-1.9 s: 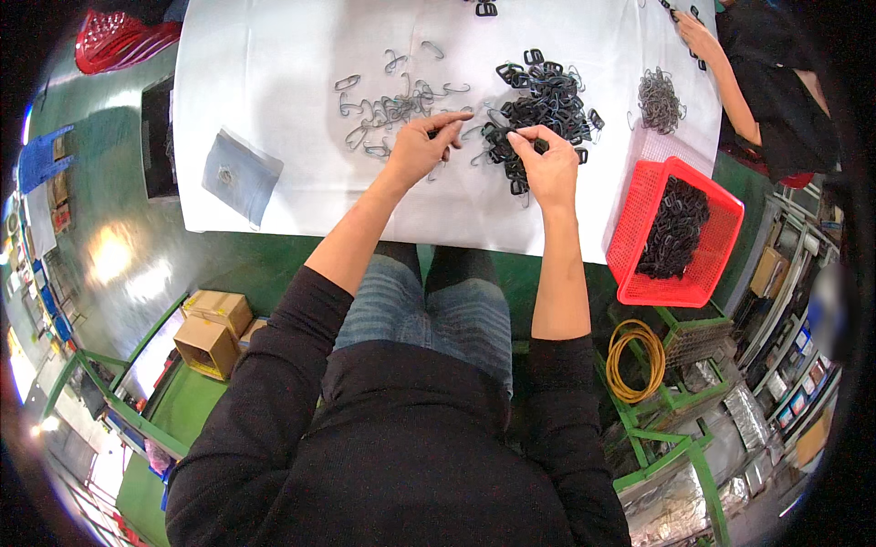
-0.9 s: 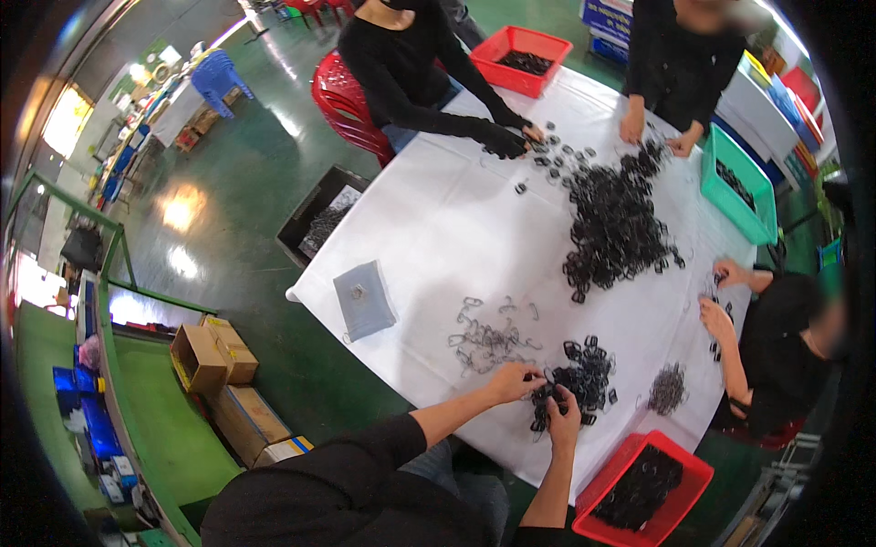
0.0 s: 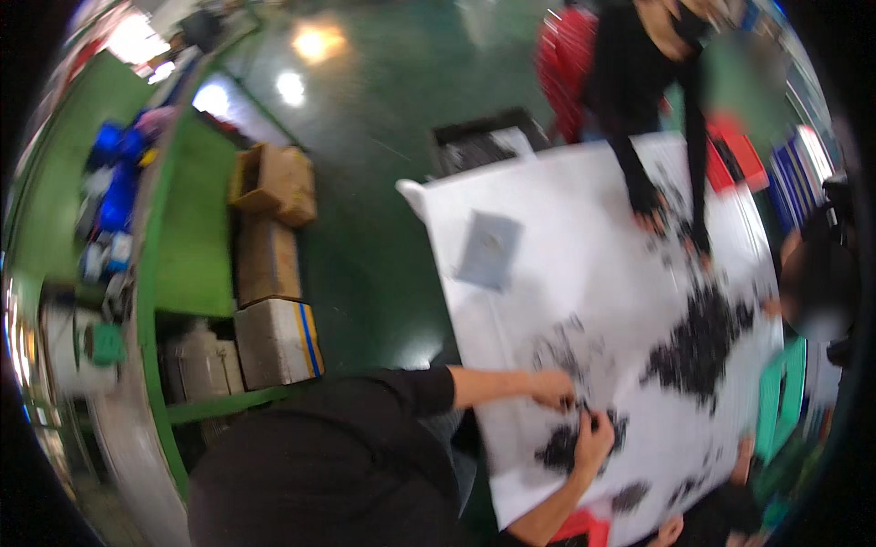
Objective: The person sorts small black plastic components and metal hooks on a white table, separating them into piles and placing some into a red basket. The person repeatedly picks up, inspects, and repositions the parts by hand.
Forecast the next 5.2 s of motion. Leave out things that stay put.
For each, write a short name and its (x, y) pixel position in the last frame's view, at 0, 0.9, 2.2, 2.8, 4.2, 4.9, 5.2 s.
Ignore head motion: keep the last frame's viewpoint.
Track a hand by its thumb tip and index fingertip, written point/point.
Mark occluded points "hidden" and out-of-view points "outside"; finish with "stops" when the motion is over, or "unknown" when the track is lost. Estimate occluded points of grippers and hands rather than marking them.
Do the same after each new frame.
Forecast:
small handful of black buckles: (590, 418) (565, 491) hidden hidden hidden hidden hidden
left hand: (558, 417)/(563, 411) (566, 467)/(573, 467) (536, 367)/(555, 350) (461, 232)/(472, 203) (479, 264)/(497, 247) (484, 403)/(517, 400) (538, 415)/(571, 414)
right hand: (585, 414)/(590, 414) (581, 479)/(570, 480) (545, 401)/(558, 388) (557, 298)/(579, 300) (556, 350)/(571, 341) (520, 475)/(527, 471) (514, 464)/(520, 458)

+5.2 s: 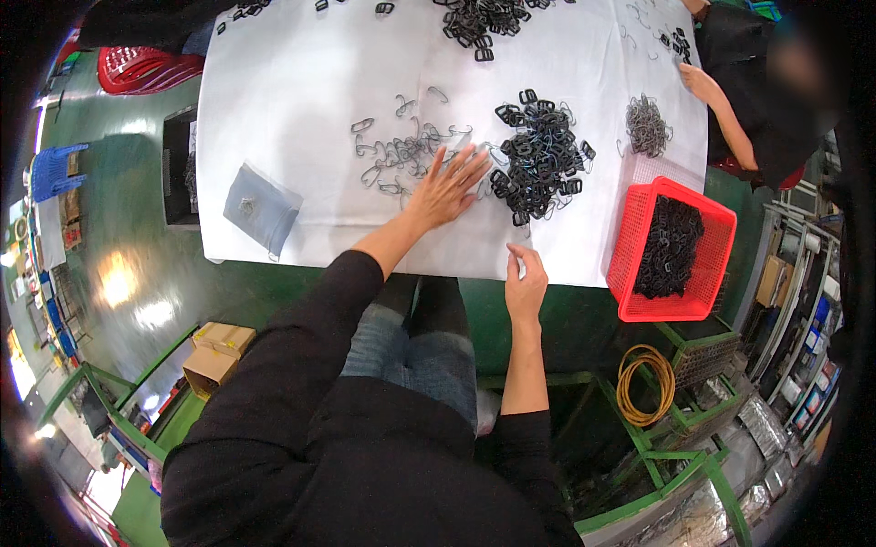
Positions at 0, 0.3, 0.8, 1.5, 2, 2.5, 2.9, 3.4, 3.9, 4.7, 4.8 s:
pile of metal hooks: (407, 150) (391, 146) (368, 160) (361, 147) (336, 144) (339, 155) stops
pile of black buckles with hooks: (539, 156) (539, 156) (539, 156) (536, 157) (494, 146) (502, 151) stops
large handful of black buckles: hidden hidden hidden hidden hidden hidden hidden (415, 132) (421, 146) (402, 170) (374, 171)
left hand: (473, 199)/(487, 163) (440, 156)/(436, 122) (435, 220)/(445, 186) (426, 174)/(432, 139) (363, 160)/(359, 129) (462, 128)/(453, 107) (474, 131)/(465, 120) (433, 136)/(432, 135) (429, 131)/(435, 134) (418, 168)/(424, 158) (376, 156)/(388, 156)
right hand: (515, 258)/(513, 248) (525, 196)/(522, 184) (401, 138)/(401, 116) (538, 139)/(578, 128) (485, 150)/(495, 124) (542, 156)/(548, 140) (532, 110)/(533, 97) (505, 139)/(512, 137) (481, 162)/(482, 160) (447, 169)/(449, 169) (463, 160)/(472, 152)

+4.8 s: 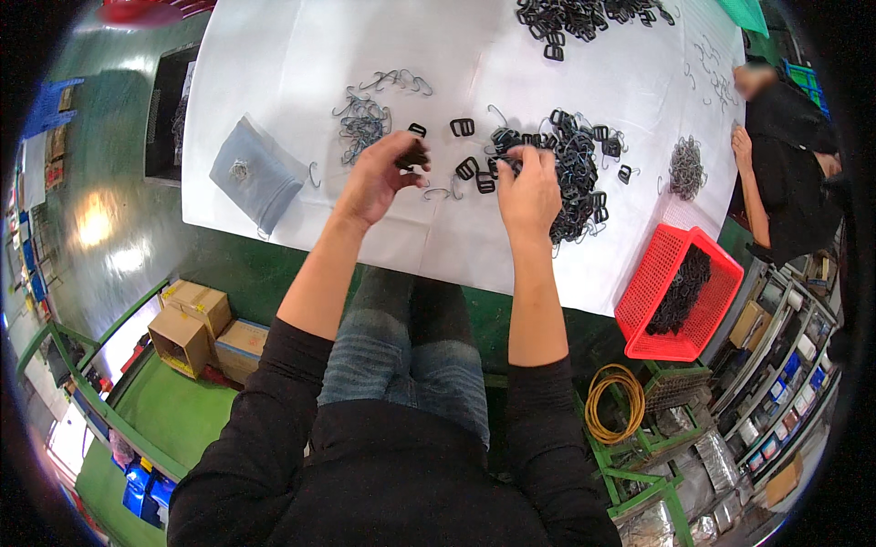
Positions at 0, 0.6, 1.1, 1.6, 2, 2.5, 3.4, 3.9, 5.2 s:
large handful of black buckles: (409, 156) (416, 141) (428, 167) (431, 178) (411, 181) (439, 170) (417, 178) (403, 188) (426, 188)
left hand: (416, 139)/(429, 141) (432, 147)/(427, 139) (414, 135)/(443, 149) (419, 140)/(442, 153) (409, 144)/(430, 146) (430, 137)/(454, 143) (416, 142)/(437, 137) (414, 158)/(423, 144) (429, 155)/(448, 156)
right hand: (508, 163)/(520, 156) (481, 176)/(480, 158) (498, 181)/(512, 185) (495, 153)/(511, 151) (496, 134)/(500, 131) (466, 139)/(463, 135) (493, 157)/(505, 153) (465, 150)/(475, 145) (507, 162)/(514, 167)

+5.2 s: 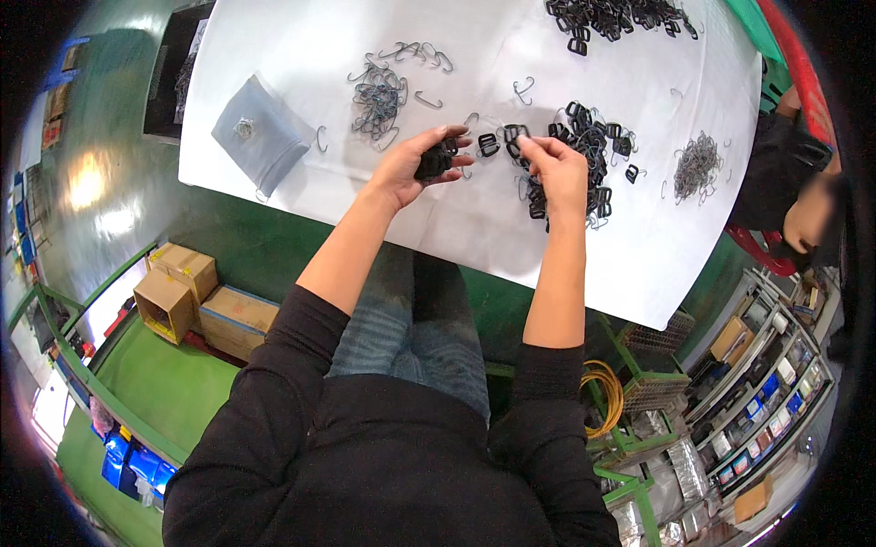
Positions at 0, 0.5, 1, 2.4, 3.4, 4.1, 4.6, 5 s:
large handful of black buckles: (435, 159) (450, 152) (442, 151) (417, 143) (444, 149) (459, 153) (456, 149) (526, 168)
left hand: (443, 126)/(460, 129) (475, 149)/(479, 141) (469, 147)/(473, 138) (416, 100)/(442, 107) (468, 125)/(475, 124) (479, 123)/(490, 134) (484, 136)/(481, 138) (574, 162)/(569, 165)
right hand: (520, 142)/(525, 148) (493, 140)/(493, 129) (496, 141)/(499, 137) (507, 133)/(517, 130) (512, 150)/(529, 158) (511, 152)/(519, 152) (507, 152)/(508, 152) (535, 203)/(537, 198)

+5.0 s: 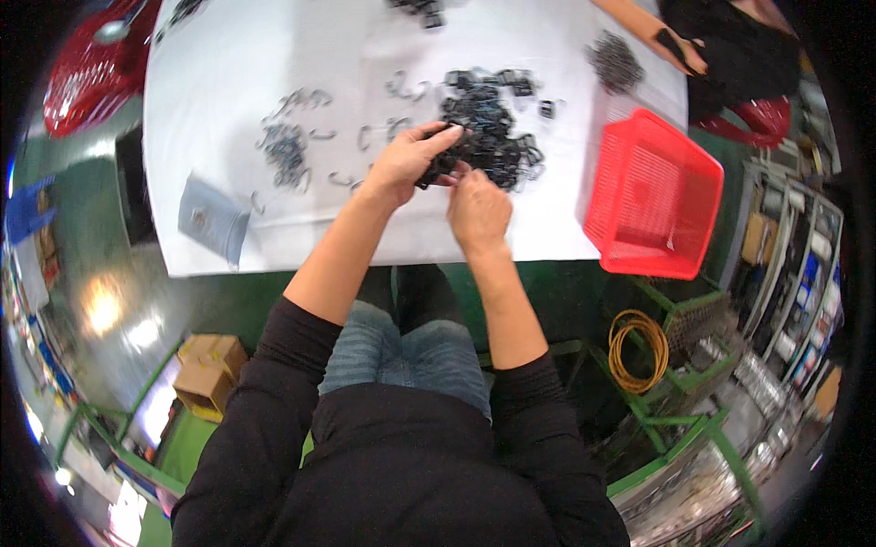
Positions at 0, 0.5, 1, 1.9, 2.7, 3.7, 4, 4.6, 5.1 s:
large handful of black buckles: (441, 156) (651, 200) stops
few black buckles: hidden hidden hidden hidden hidden (394, 129) (370, 114) (365, 155) (356, 159)
left hand: (461, 130)/(466, 135) (624, 173)/(617, 143) (427, 125)/(436, 113) (466, 106)/(466, 104) (432, 94)/(434, 98) (384, 114)/(395, 112) (359, 99)/(375, 103) (396, 178)/(401, 165) (385, 182)/(396, 171)
right hand: (459, 185)/(460, 180) (495, 205)/(505, 191) (527, 120)/(534, 119) (537, 155)/(536, 149) (533, 90)/(533, 92) (413, 119)/(409, 124) (408, 145)/(411, 143) (419, 173)/(423, 178) (414, 193)/(420, 195)

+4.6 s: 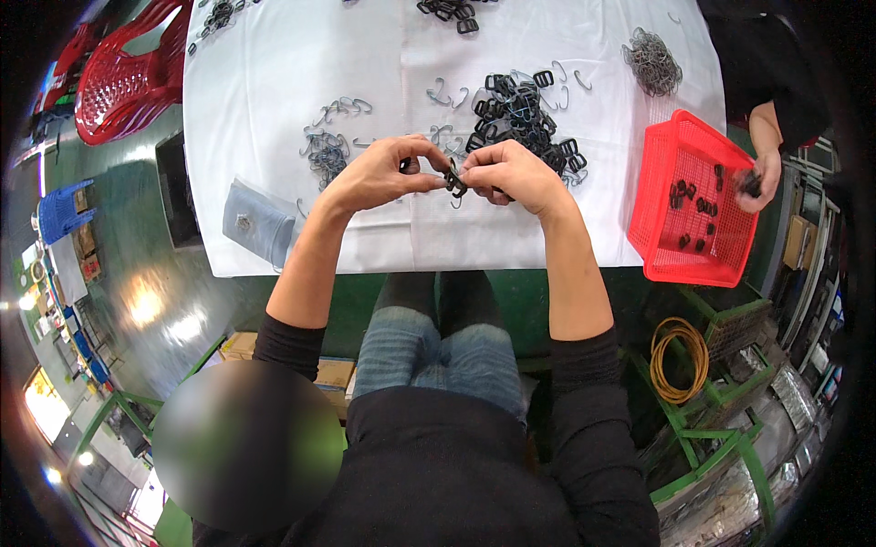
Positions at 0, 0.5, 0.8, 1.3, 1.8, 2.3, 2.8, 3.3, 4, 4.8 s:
pile of black buckles with hooks: (520, 123) (520, 123) (520, 123) (520, 123) (520, 123) (520, 123) (520, 123) (520, 123) (523, 142) (505, 149)
few black buckles: (408, 164) (398, 168) (377, 152) (411, 151) (436, 152) (416, 149) (394, 147) hidden hidden hidden
left hand: (440, 186)/(444, 173) (428, 191)/(439, 180) (404, 165)/(412, 152) (457, 176)/(458, 158) (444, 165)/(442, 144) (460, 182)/(459, 165) (415, 124)/(423, 126) (663, 189)/(656, 183) (505, 159)/(519, 141) (547, 114)/(551, 109)
right hand: (462, 181)/(466, 186) (457, 203)/(464, 204) (458, 141)/(466, 146) (471, 189)/(482, 172) (491, 191)/(498, 192) (481, 197)/(493, 195) (472, 175)/(476, 185) (665, 217)/(660, 220) (562, 162)/(571, 140) (570, 181)/(575, 170)

